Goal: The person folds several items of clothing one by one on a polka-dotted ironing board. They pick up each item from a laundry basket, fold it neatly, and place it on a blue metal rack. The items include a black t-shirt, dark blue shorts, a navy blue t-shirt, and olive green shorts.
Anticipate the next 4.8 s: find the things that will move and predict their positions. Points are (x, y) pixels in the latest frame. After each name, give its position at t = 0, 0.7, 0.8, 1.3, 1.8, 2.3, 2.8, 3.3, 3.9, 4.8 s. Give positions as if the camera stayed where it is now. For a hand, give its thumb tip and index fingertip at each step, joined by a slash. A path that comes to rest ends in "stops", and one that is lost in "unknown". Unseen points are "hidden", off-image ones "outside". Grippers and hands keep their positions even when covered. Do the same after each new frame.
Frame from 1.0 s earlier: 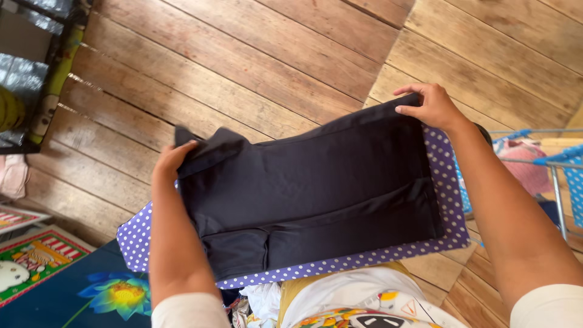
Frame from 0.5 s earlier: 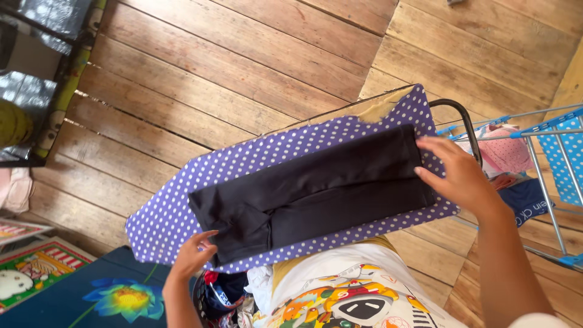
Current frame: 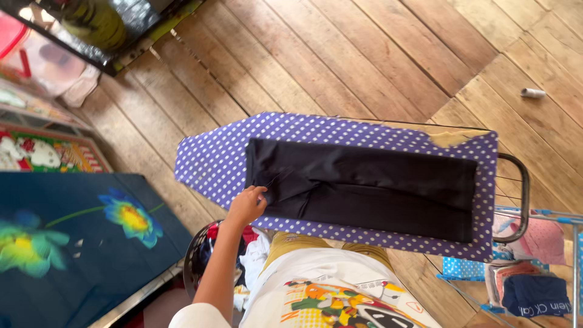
black t-shirt: (360, 189) (361, 188) (362, 190) (357, 188) (367, 185) (363, 177) (395, 187) (336, 183) (329, 185) (325, 163)
left hand: (262, 200)/(265, 191) (263, 201)/(256, 190) (260, 199)/(258, 195) (266, 215)/(272, 194) (270, 162)/(263, 162) (321, 179)/(317, 157) (342, 194)/(342, 178) (298, 173)/(291, 170) (285, 184)/(279, 177) (249, 169)/(284, 159)
right hand: (359, 243)/(346, 205) (297, 182)/(306, 162) (296, 187)/(302, 171) (306, 225)/(301, 216) (339, 167)/(342, 160) (463, 196)/(487, 205) (497, 185)/(504, 188) (346, 214)/(355, 195) (364, 180)/(369, 175) (371, 213)/(370, 202)

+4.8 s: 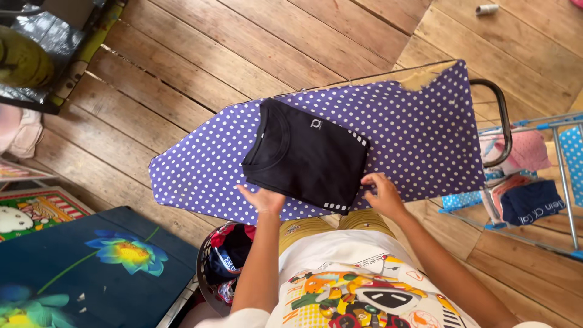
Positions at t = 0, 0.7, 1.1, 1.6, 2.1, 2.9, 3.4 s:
black t-shirt: (308, 157) (316, 173) (324, 175) (332, 176) outside outside outside
left hand: (234, 186)/(266, 165) (280, 207)/(275, 198) (282, 181)/(278, 184) (293, 184)/(291, 184) (543, 139)/(551, 142) outside outside
right hand: (366, 191)/(363, 181) (365, 163)/(372, 149) (365, 134)/(364, 132) (379, 170)/(373, 167) outside outside outside

